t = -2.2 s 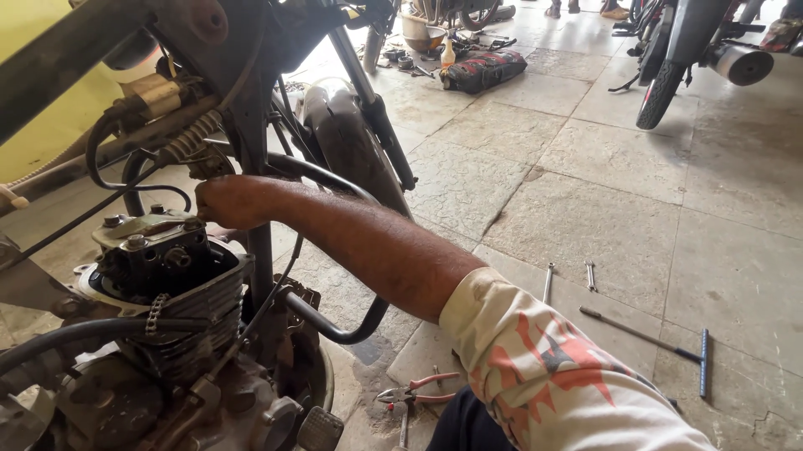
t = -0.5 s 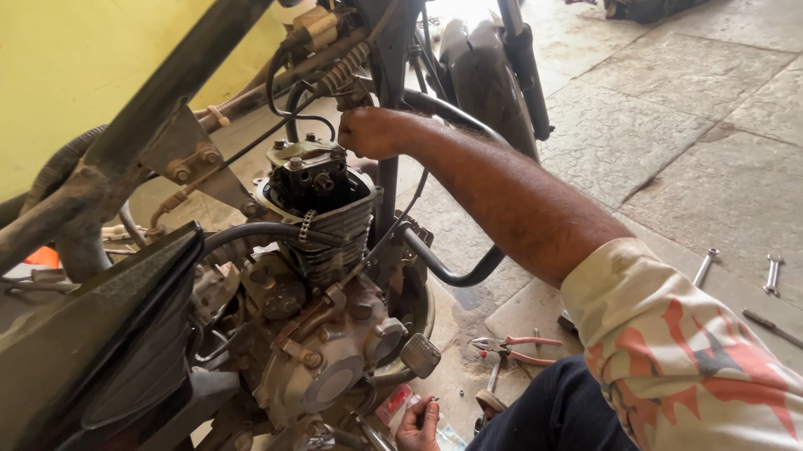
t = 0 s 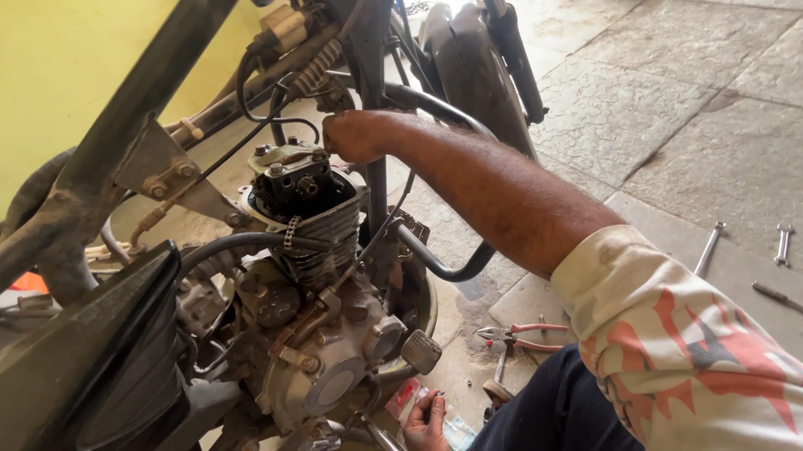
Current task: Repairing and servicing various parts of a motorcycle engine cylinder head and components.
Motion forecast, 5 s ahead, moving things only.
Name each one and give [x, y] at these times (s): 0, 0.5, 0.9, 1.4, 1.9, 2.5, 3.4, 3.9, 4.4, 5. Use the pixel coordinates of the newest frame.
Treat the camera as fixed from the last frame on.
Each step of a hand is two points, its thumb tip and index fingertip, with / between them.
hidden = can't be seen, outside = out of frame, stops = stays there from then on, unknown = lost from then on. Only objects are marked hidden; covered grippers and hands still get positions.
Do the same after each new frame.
small steel hex nut: [438, 393] [440, 392] [440, 392] [438, 396] [434, 388] [435, 383] [449, 383] [391, 276] [322, 147] [319, 152]
left hand: [440, 397]/[436, 392] [443, 397]/[438, 392] [443, 398]/[440, 393] [442, 401]/[439, 396] [439, 393]/[435, 388] [440, 387]/[438, 383] [449, 383]/[455, 377] [444, 384]/[453, 382] [447, 386]/[456, 383] [449, 390]/[458, 387]
right hand: [332, 148]/[336, 146] [329, 151]/[338, 151] [328, 149]/[334, 152] [340, 147]/[351, 152] [507, 347]/[503, 341] [478, 337]/[478, 339] [466, 386]/[454, 385] [344, 146]/[346, 142] [327, 147]/[322, 145] [327, 156]/[322, 153]

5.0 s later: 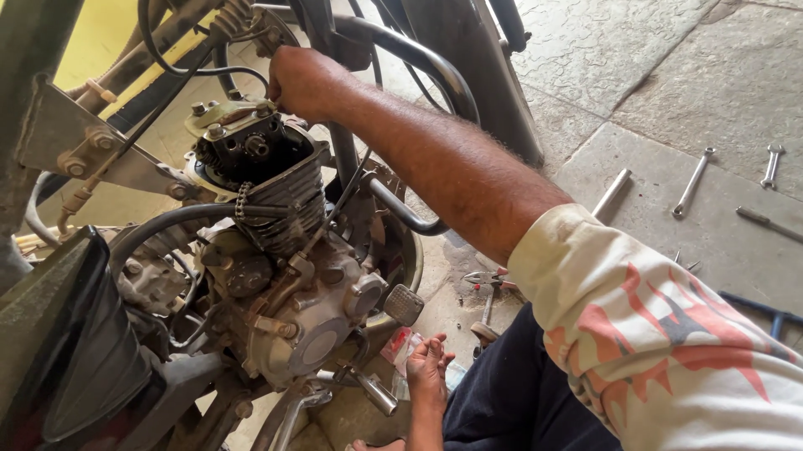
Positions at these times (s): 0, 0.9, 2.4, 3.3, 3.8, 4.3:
right hand: [281, 104]/[276, 101] [280, 101]/[287, 106] [270, 98]/[300, 108] [279, 98]/[290, 102] [268, 97]/[295, 104] [289, 101]/[277, 91]

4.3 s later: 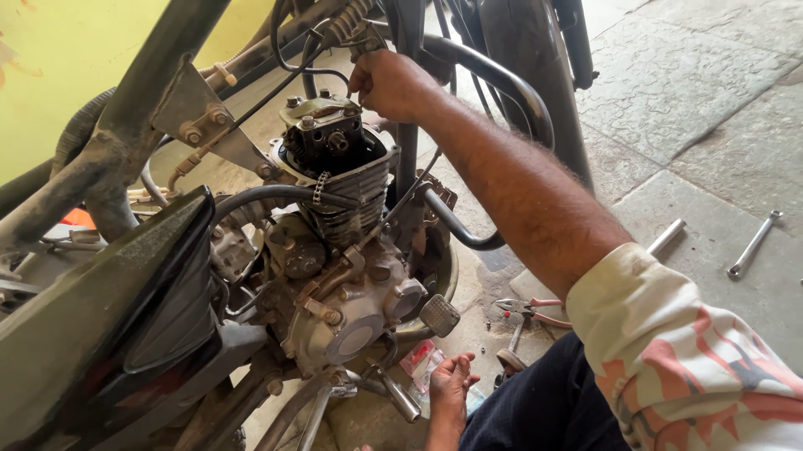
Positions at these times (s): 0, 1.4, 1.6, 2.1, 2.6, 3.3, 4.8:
left hand: [461, 357]/[470, 357] [464, 357]/[474, 356] [464, 356]/[474, 355] [447, 349]/[454, 349] [452, 353]/[460, 353] [469, 347]/[477, 348] [467, 351]/[476, 352]
right hand: [366, 103]/[356, 92] [363, 99]/[351, 75] [359, 99]/[350, 78] [357, 91]/[347, 72] [369, 86]/[348, 59] [369, 91]/[362, 74] [362, 87]/[363, 76]

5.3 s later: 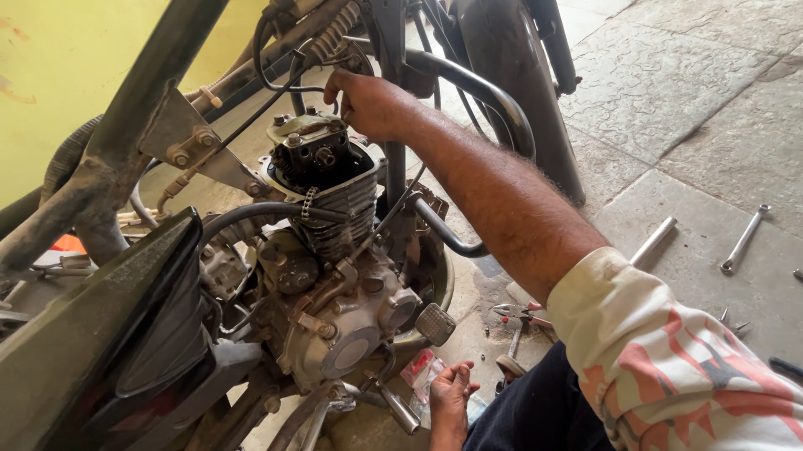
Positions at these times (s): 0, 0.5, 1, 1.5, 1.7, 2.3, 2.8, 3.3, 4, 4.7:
right hand: [350, 116]/[330, 100] [331, 113]/[325, 95] [338, 101]/[318, 84] [338, 114]/[330, 87] [351, 111]/[341, 89] [342, 113]/[339, 96] [354, 112]/[335, 88] [342, 113]/[336, 90] [349, 116]/[338, 93] [356, 112]/[337, 94]

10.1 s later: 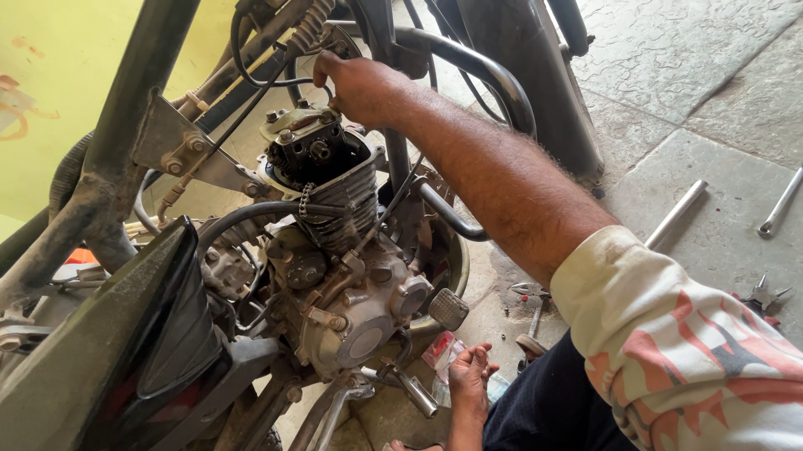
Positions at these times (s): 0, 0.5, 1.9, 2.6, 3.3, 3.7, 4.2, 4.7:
right hand: [333, 104]/[324, 79] [342, 105]/[321, 80] [350, 104]/[328, 92] [343, 98]/[325, 85] [342, 98]/[318, 76] [346, 102]/[317, 83] stops

